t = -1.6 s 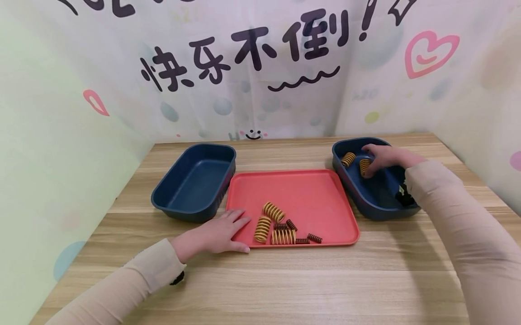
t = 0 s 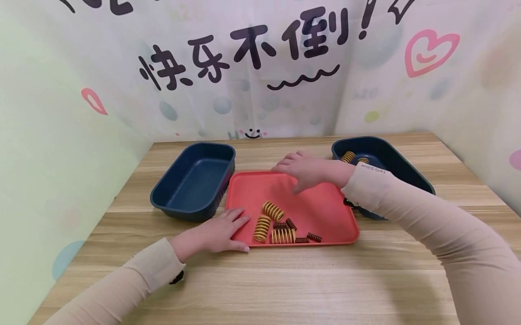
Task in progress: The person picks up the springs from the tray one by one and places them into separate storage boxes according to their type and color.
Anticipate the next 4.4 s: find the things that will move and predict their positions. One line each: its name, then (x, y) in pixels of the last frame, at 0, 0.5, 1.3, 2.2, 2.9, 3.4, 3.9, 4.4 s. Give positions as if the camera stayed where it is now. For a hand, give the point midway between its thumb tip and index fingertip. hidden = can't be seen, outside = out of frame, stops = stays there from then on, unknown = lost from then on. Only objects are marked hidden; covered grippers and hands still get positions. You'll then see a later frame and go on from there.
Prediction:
large yellow coil spring: (274, 211) (274, 211) (273, 212) (274, 210) (279, 200) (284, 192) (288, 188) (295, 183)
right hand: (280, 183) (271, 203) (268, 213) (270, 212) (275, 202) (280, 195) (284, 190) (291, 186)

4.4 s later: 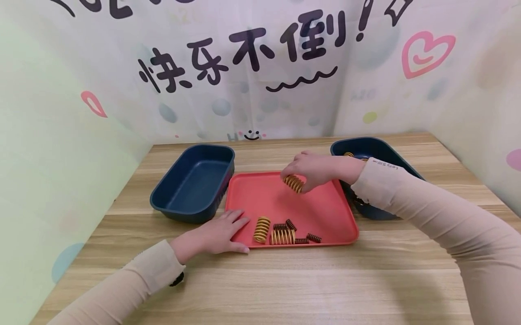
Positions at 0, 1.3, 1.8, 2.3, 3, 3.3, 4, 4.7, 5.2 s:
large yellow coil spring: (294, 183) (317, 171) (328, 168) (336, 166) (347, 163) (349, 162) (355, 161) (356, 164) (357, 166)
right hand: (290, 186) (314, 175) (323, 171) (331, 169) (341, 165) (344, 164) (349, 163) (351, 164) (352, 168)

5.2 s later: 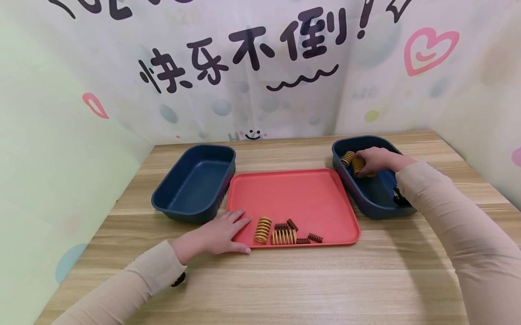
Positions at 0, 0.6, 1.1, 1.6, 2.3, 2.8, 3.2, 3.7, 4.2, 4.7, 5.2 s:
right hand: (354, 167) (353, 169) (354, 165) (342, 147) (305, 179) (290, 207) (284, 222) (281, 232) (281, 238) stops

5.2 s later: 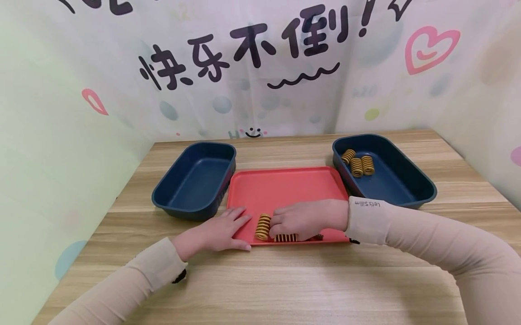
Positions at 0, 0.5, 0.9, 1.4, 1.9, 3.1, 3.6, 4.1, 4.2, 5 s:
large yellow coil spring: (286, 236) (287, 232) (289, 227) (293, 216) (298, 206) (319, 183) (327, 176) (336, 170) (338, 169) (350, 164)
right hand: (282, 237) (285, 233) (286, 229) (288, 218) (294, 209) (315, 186) (323, 178) (332, 174) (334, 173) (347, 166)

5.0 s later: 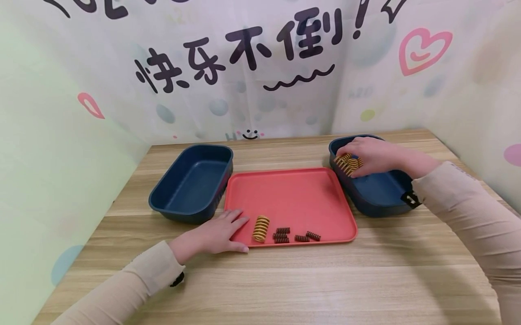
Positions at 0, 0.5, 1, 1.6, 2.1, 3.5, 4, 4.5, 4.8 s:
large yellow coil spring: (346, 164) (352, 159) (359, 154) (364, 149) (368, 151) (373, 167) stops
right hand: (343, 167) (350, 161) (356, 157) (360, 152) (365, 153) (371, 171) (371, 171) unknown

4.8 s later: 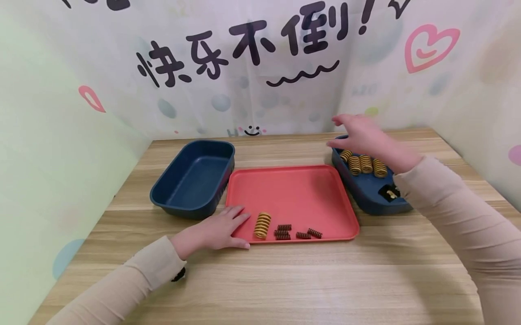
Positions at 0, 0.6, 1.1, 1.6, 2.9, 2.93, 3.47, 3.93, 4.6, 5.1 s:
large yellow coil spring: (262, 226) (262, 226) (262, 226) (263, 224) (267, 214) (267, 213) (272, 206) (278, 198) (288, 187) (300, 179)
right hand: (329, 133) (275, 178) (261, 213) (259, 224) (265, 216) (265, 216) (271, 209) (276, 202) (286, 191) (297, 184)

